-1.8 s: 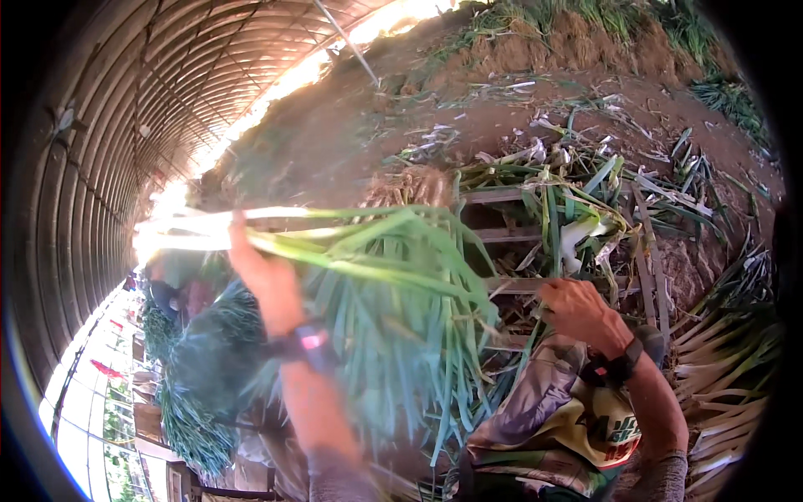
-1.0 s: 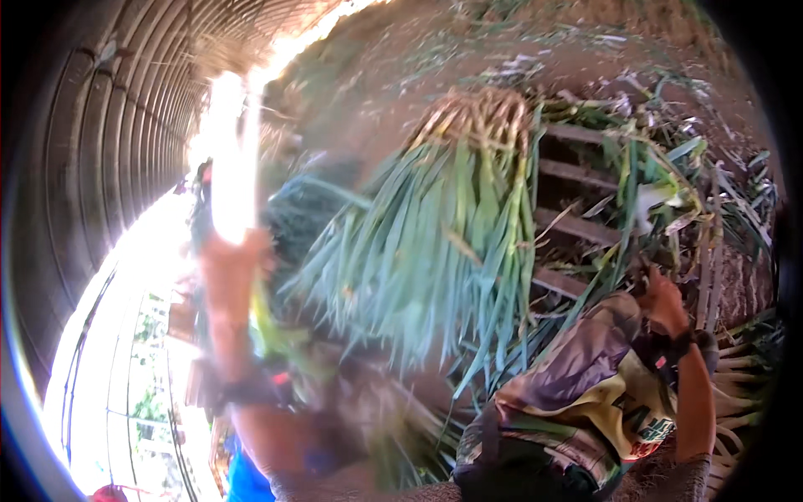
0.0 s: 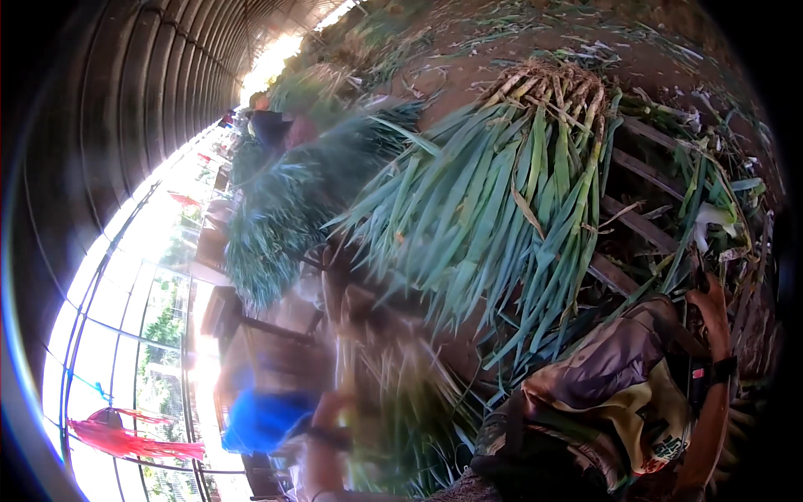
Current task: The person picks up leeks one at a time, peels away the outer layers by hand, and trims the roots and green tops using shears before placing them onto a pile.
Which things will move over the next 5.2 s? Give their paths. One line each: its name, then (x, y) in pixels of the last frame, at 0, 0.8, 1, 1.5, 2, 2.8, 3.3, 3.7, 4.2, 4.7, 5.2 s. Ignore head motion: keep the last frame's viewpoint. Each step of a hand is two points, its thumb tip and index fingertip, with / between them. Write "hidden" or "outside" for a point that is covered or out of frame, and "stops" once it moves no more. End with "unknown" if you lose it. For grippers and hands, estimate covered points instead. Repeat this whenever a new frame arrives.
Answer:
leek with a long stalk: hidden hidden hidden hidden (579, 175) (613, 192) (641, 216) stops
leek with bushy roots: hidden hidden hidden hidden (566, 118) (579, 134) (618, 211) stops
slender leek: hidden hidden hidden hidden hidden (552, 112) (541, 131) (579, 178) (608, 194) (624, 197) (624, 197)
left hand: (353, 405)/(351, 395) (449, 324)/(452, 323) (516, 254)/(510, 244) (567, 163)/(557, 148) (553, 150)/(550, 145) (572, 156)/(563, 136) (540, 158)/(530, 140) (570, 199)/(565, 177) (585, 244)/(586, 203) (597, 184)/(583, 164) (577, 145)/(560, 122)
right hand: (695, 290)/(705, 269) (705, 300)/(720, 282) (711, 301)/(725, 289) (717, 279)/(723, 265) (714, 274)/(720, 261) (708, 293)/(721, 259) (709, 294)/(721, 260) (714, 270)/(722, 256) (717, 284)/(726, 265) (711, 282)/(726, 256) (714, 268)/(726, 264)

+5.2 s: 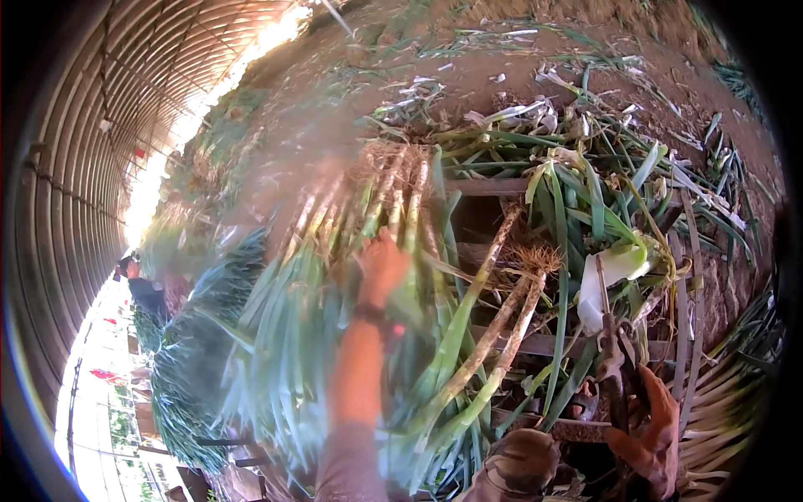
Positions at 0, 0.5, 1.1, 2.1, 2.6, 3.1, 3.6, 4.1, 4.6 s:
metal shears: (612, 356) (612, 356) (612, 356) (614, 355) (627, 351) (622, 348) (623, 360) (605, 392) (548, 453)
leek with a long stalk: (496, 376) (496, 376) (496, 376) (496, 376) (505, 394) (539, 368) (530, 397) (530, 397) (512, 374)
leek with bushy roots: (467, 366) (467, 366) (467, 366) (467, 366) (512, 380) (536, 376) (513, 471) stops
leek with green leaves: (410, 245) (405, 254) (476, 268) (464, 290) stops
leek with green leaves: (393, 238) (390, 247) (453, 273) (446, 275) hidden hidden hidden hidden hidden
left hand: (407, 251)/(379, 231) (413, 272)/(378, 247) (453, 321)/(430, 288) (479, 381)/(460, 349) (494, 391)/(498, 356) (515, 350)/(506, 317) (417, 408)/(402, 390) (481, 440)/(484, 422) (502, 412)/(501, 394)
right hand: (609, 438)/(643, 367) (605, 442)/(639, 370) (606, 433)/(644, 362) (609, 423)/(646, 360) (619, 421)/(652, 363) (617, 413)/(642, 367) (616, 421)/(637, 379) (605, 444)/(622, 410) (559, 496)/(581, 457)

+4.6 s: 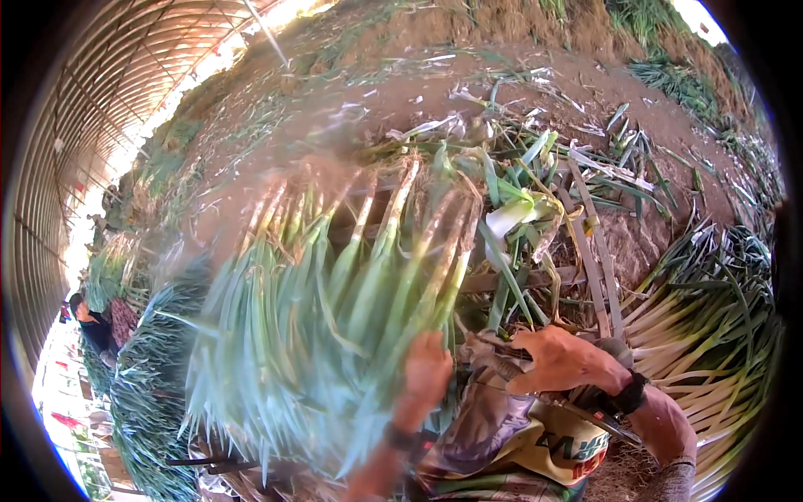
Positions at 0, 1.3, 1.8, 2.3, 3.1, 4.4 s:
metal shears: (492, 354) (494, 280) (499, 267) (514, 321) (479, 340) (489, 282)
leek with a long stalk: (445, 307) (463, 287) (476, 278) (480, 285) stops
leek with bushy roots: (427, 301) (427, 301) (427, 301) (458, 282) (441, 294) (450, 280)
left hand: (448, 353)/(442, 336) (461, 318)/(458, 314) (469, 315)/(460, 306) (451, 325)/(438, 312) (448, 320)/(433, 308) (451, 318)/(438, 303)
right hand: (516, 385)/(524, 353) (505, 312)/(523, 293) (510, 298)/(527, 283) (522, 353)/(539, 326) (493, 376)/(509, 347) (496, 310)/(514, 292)

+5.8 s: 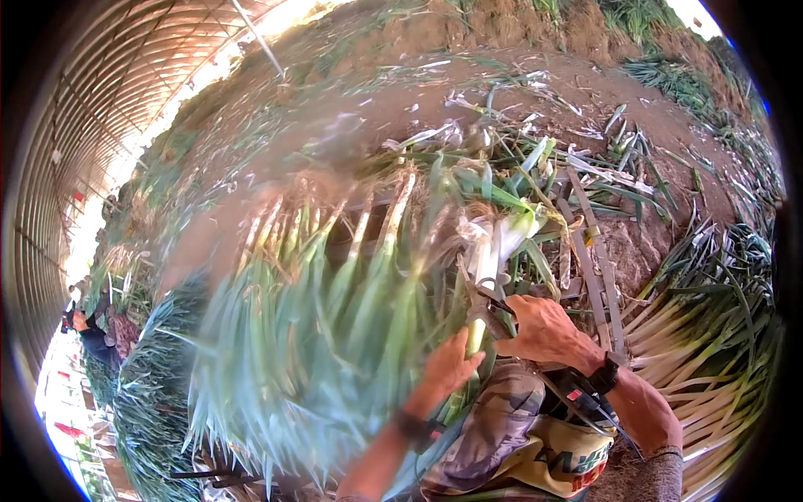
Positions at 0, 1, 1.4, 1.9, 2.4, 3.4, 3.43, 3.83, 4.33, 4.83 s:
metal shears: (493, 311) (461, 348) (471, 350) (470, 327) (474, 305) (473, 333) (474, 333) (460, 325) (443, 330) (449, 343)
leek with bushy roots: (477, 326) (451, 293) stops
slender leek: (412, 282) (418, 294) (429, 293) (430, 304) (432, 303) (425, 297) (429, 296) (419, 297) (413, 292) (413, 292)
leek with green leaves: (385, 255) (385, 255) (385, 255) (385, 255) (385, 255) (385, 255) (385, 255) (385, 255) (385, 255) (410, 289)
left hand: (469, 351)/(456, 327) (410, 304)/(403, 310) (403, 303)/(397, 309) (401, 308)/(400, 314) (408, 314)/(410, 297) (438, 316)/(423, 311) (440, 319)/(426, 313) (426, 327)/(419, 319) (417, 331)/(411, 313) (423, 326)/(406, 312)
right hand: (503, 347)/(520, 318) (477, 386)/(490, 360) (479, 387)/(495, 359) (482, 364)/(499, 339) (484, 337)/(498, 316) (495, 359)/(505, 335) (497, 365)/(507, 339) (483, 356)/(492, 325) (467, 361)/(479, 340) (458, 356)/(446, 328)

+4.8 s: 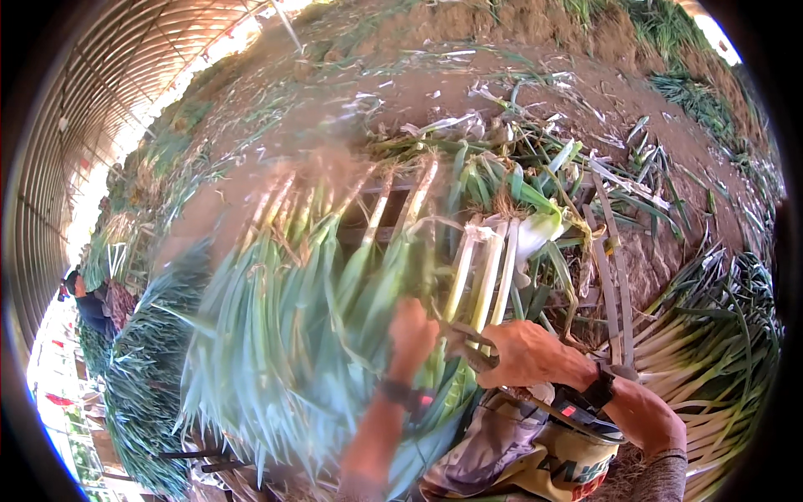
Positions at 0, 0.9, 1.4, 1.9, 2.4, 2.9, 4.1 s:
metal shears: (467, 345) (452, 269) (480, 318) (475, 308) (468, 313) (445, 350) (450, 260)
leek with green leaves: (427, 282) (427, 284) (430, 278) (450, 288) (445, 290) hidden hidden
leek with green leaves: (400, 251) (400, 251) (400, 251) (400, 251) (414, 253) (404, 273) (413, 265)
left hand: (432, 321)/(416, 305) (431, 314)/(418, 304) (436, 301)/(422, 294) (437, 326)/(432, 316) (407, 308)/(396, 292) (398, 312)/(387, 309) (409, 311)/(406, 301)
right hand: (476, 361)/(464, 328) (465, 298)/(476, 281) (494, 341)/(480, 318) (495, 346)/(504, 316) (486, 346)/(499, 322) (465, 382)/(479, 355) (462, 285)/(474, 271)

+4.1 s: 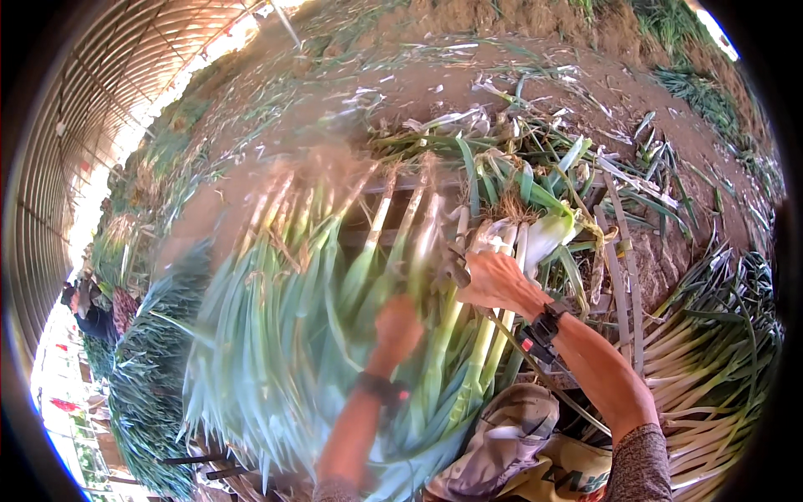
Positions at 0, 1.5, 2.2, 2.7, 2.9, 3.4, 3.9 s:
metal shears: (454, 267) (541, 318) hidden hidden hidden hidden hidden
leek with a long stalk: (506, 320) (506, 320) (494, 315) (498, 310) (501, 299) (507, 310) (488, 283)
leek with bushy roots: (488, 324) (488, 324) (488, 324) (487, 300) (494, 294) (503, 301) (488, 283)
slender leek: (452, 311) (445, 307) (436, 291) (443, 285) (411, 269) (454, 288) (484, 282)
leek with green leaves: hidden (424, 289) (417, 281) (416, 269) (385, 256) (422, 268) (454, 273)
leek with green leaves: (417, 279) (422, 292) (412, 272) (417, 265) (384, 251) (432, 267) (475, 276)
left hand: (412, 318)/(409, 308) (444, 323)/(428, 321) (431, 324)/(413, 318) (439, 323)/(419, 315) (411, 309)/(391, 303) (449, 318)/(430, 305) (481, 333)/(476, 313)
right hand: (467, 294)/(480, 278) (539, 355)/(553, 331) (493, 319)/(479, 312) (484, 308)/(462, 308) (484, 305)/(473, 310) (485, 303)/(471, 299) (468, 302)/(460, 282)

